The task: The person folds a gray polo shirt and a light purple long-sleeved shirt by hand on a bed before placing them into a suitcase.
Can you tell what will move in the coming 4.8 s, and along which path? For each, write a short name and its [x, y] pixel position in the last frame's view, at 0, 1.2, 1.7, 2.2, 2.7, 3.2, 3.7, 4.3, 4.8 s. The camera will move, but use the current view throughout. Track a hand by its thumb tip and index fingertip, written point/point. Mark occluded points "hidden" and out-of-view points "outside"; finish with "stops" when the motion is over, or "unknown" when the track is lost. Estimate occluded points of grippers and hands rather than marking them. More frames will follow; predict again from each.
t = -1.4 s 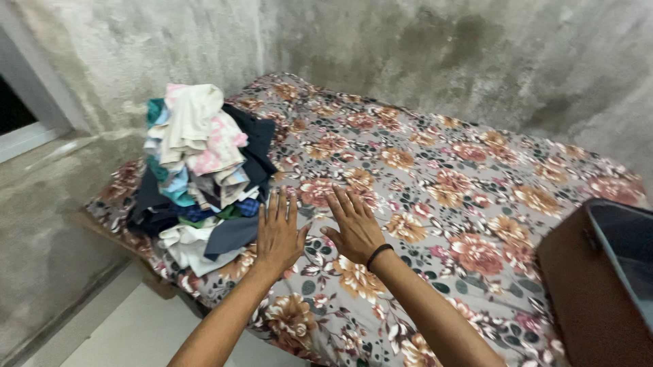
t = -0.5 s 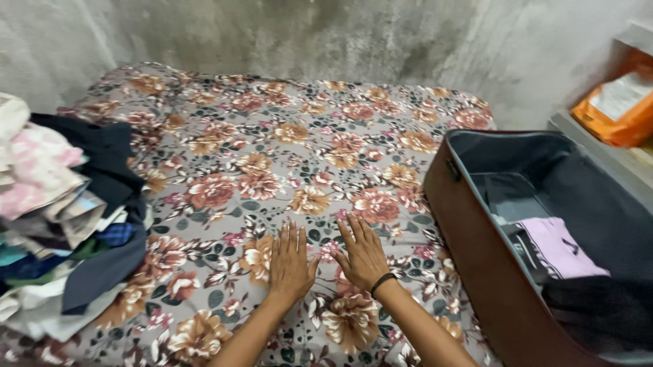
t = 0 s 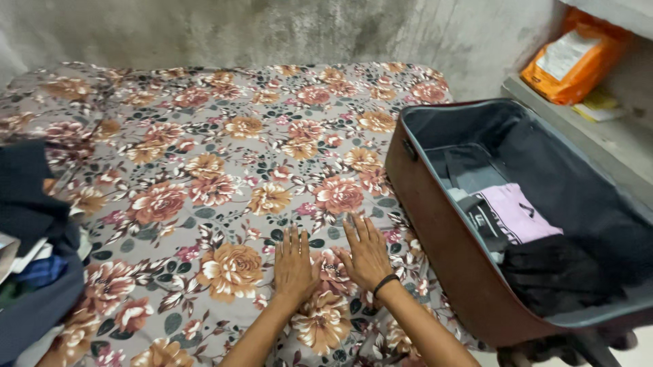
gray polo shirt with dark collar: [477, 218] [477, 218] [477, 218] [477, 218] [477, 218] [477, 218] [477, 218] [482, 199] [480, 195]
left hand: [322, 258]/[302, 230] [450, 206]/[457, 175] [473, 215]/[483, 183] [480, 217]/[487, 187] [467, 222]/[480, 195] [462, 245]/[464, 203] [458, 251]/[461, 213] [455, 251]/[458, 215] [450, 242]/[454, 209]
right hand: [337, 251]/[347, 220] [457, 212]/[473, 180] [490, 213]/[505, 187] [488, 217]/[498, 191] [473, 233]/[479, 203] [462, 250]/[472, 222] [454, 254]/[463, 219] [464, 257]/[461, 235] [475, 229]/[473, 216]

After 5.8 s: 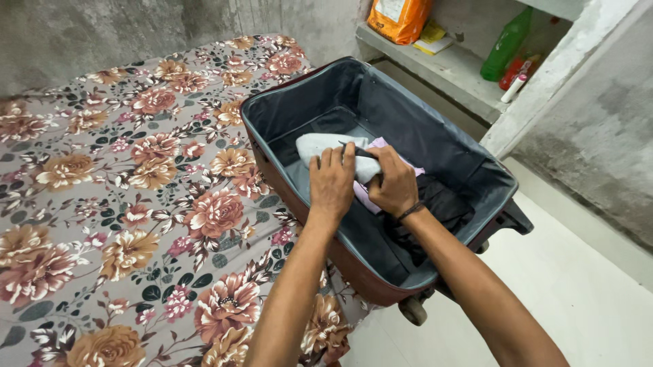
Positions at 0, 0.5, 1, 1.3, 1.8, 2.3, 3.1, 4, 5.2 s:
gray polo shirt with dark collar: [337, 155] [299, 165] [106, 277] [41, 338] outside [118, 357] [114, 359] outside [109, 355]
left hand: [349, 169]/[349, 142] [321, 178]/[312, 139] [215, 229]/[177, 202] [147, 276]/[121, 241] [143, 315]/[128, 302] [161, 306]/[145, 293] [163, 304]/[148, 298] [135, 321]/[108, 327] [151, 317]/[131, 311]
right hand: [374, 171]/[368, 151] [356, 168]/[341, 145] [234, 218]/[207, 199] [174, 244]/[146, 229] [198, 313]/[171, 307] [192, 312]/[209, 301] [167, 325]/[181, 300] [173, 321]/[163, 310] [173, 311]/[160, 280]

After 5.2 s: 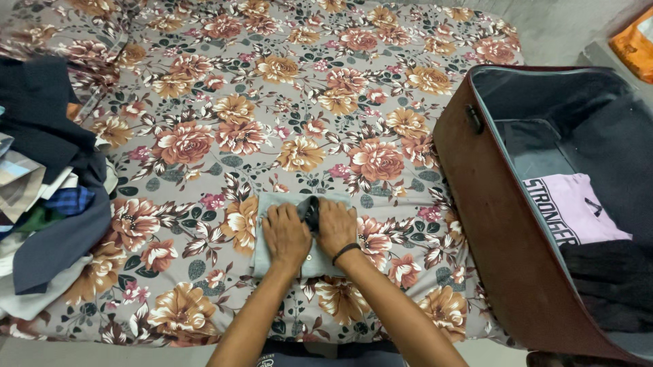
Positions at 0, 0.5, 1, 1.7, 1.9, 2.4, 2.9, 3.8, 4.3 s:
left hand: [303, 224]/[294, 210] [304, 214]/[296, 208] [303, 211]/[296, 204] [297, 213]/[294, 204] [295, 213]/[292, 206] [304, 224]/[294, 212] [291, 218]/[291, 212] [282, 218]/[277, 204] [279, 210]/[272, 204]
right hand: [317, 229]/[320, 199] [309, 217]/[313, 202] [310, 205]/[318, 203] [308, 217]/[310, 204] [310, 218]/[314, 206] [323, 219]/[324, 211] [320, 216]/[326, 210] [325, 210]/[327, 206] [326, 209]/[332, 200]

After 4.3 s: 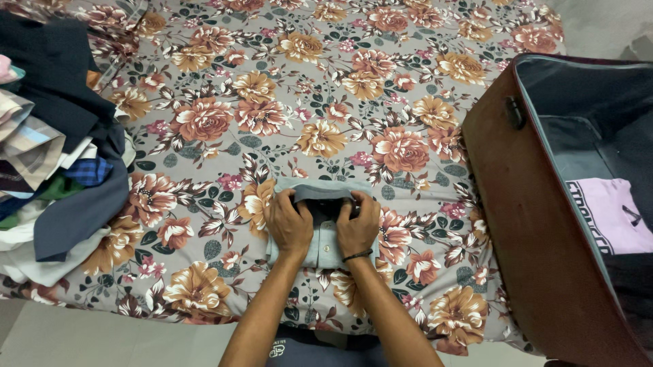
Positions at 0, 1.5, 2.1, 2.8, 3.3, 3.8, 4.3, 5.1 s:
left hand: [298, 198]/[292, 191] [305, 206]/[296, 184] [303, 209]/[296, 184] [306, 207]/[294, 182] [301, 198]/[288, 189] [303, 196]/[290, 193] [301, 193]/[291, 195] [317, 206]/[302, 190]
right hand: [348, 202]/[355, 193] [344, 212]/[348, 199] [347, 208]/[349, 201] [350, 214]/[352, 201] [345, 209]/[348, 190] [346, 208]/[357, 186] [348, 207]/[356, 190] [339, 213]/[340, 195]

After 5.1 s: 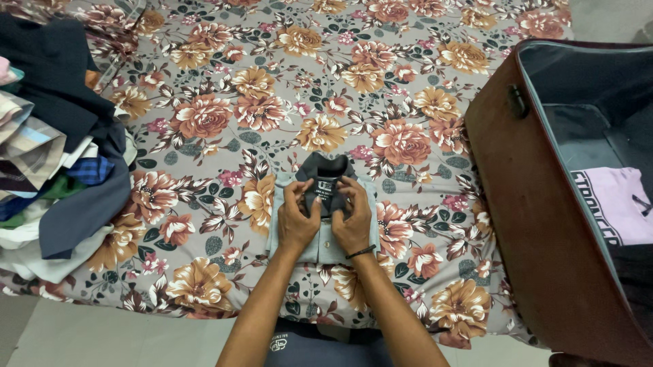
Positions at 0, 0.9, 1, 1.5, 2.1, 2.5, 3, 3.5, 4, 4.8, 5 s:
left hand: [317, 201]/[302, 185] [322, 205]/[322, 192] [324, 205]/[322, 193] [327, 200]/[315, 198] [327, 201]/[317, 199] [327, 200]/[314, 200] [324, 202]/[315, 194] [325, 202]/[317, 196] [322, 211]/[327, 207] [323, 223]/[325, 214] [321, 222]/[324, 215]
right hand: [340, 208]/[341, 189] [336, 207]/[330, 196] [335, 206]/[330, 196] [336, 202]/[337, 196] [338, 204]/[340, 199] [336, 207]/[336, 201] [333, 208]/[331, 204] [330, 224]/[331, 211] [337, 217]/[336, 211] [335, 219]/[333, 213] [331, 221]/[330, 213]

